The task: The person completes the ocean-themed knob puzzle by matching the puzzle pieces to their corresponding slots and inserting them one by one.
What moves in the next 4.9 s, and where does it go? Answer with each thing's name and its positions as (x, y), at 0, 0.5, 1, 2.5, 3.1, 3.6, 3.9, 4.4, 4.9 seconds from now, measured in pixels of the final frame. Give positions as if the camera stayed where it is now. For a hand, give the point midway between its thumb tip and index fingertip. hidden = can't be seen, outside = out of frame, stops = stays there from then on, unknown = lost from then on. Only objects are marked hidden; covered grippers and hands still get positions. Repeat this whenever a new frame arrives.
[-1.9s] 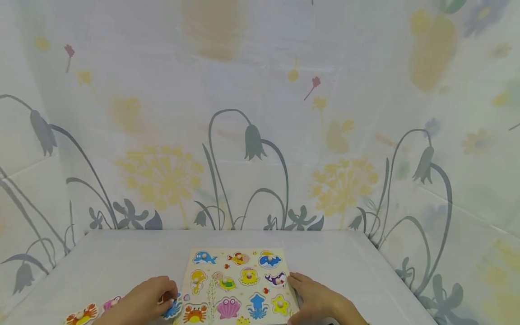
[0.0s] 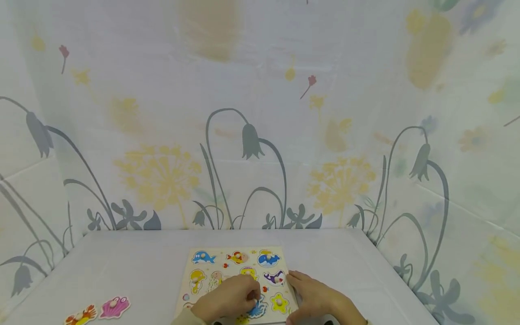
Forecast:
left hand: (260, 301) (262, 300) (263, 301) (209, 300) (169, 297) (152, 298) (145, 299) (135, 300) (125, 301)

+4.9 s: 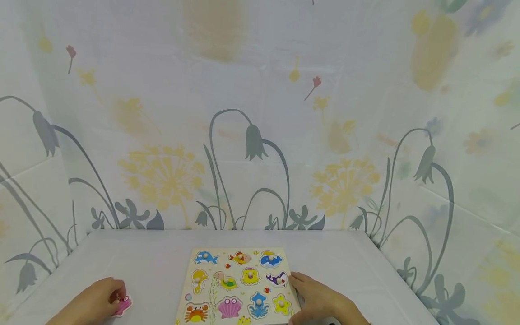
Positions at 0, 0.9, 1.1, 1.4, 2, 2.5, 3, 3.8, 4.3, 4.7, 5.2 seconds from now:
pink shell puzzle piece: (120, 306) (123, 305) (129, 303) (149, 303) (191, 305) (217, 308) (229, 308) stops
left hand: (128, 300) (126, 300) (132, 299) (150, 299) (193, 301) (218, 303) (230, 304) (235, 304) (234, 305) (218, 304) (181, 300)

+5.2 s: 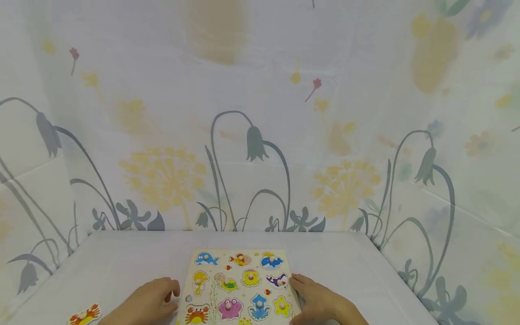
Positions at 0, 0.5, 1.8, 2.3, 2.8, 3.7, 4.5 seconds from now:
orange crab puzzle piece: (85, 317) hidden (91, 314) hidden hidden (152, 307) (189, 313)
left hand: (182, 301) (135, 299) (97, 310) unknown

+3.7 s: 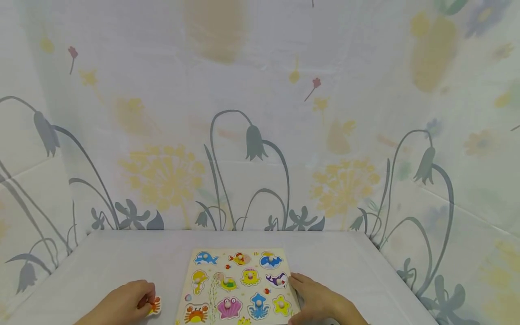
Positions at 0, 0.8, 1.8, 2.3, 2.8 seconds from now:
orange crab puzzle piece: (151, 307) (188, 312) (200, 313) stops
left hand: (156, 304) (190, 309) (203, 311) stops

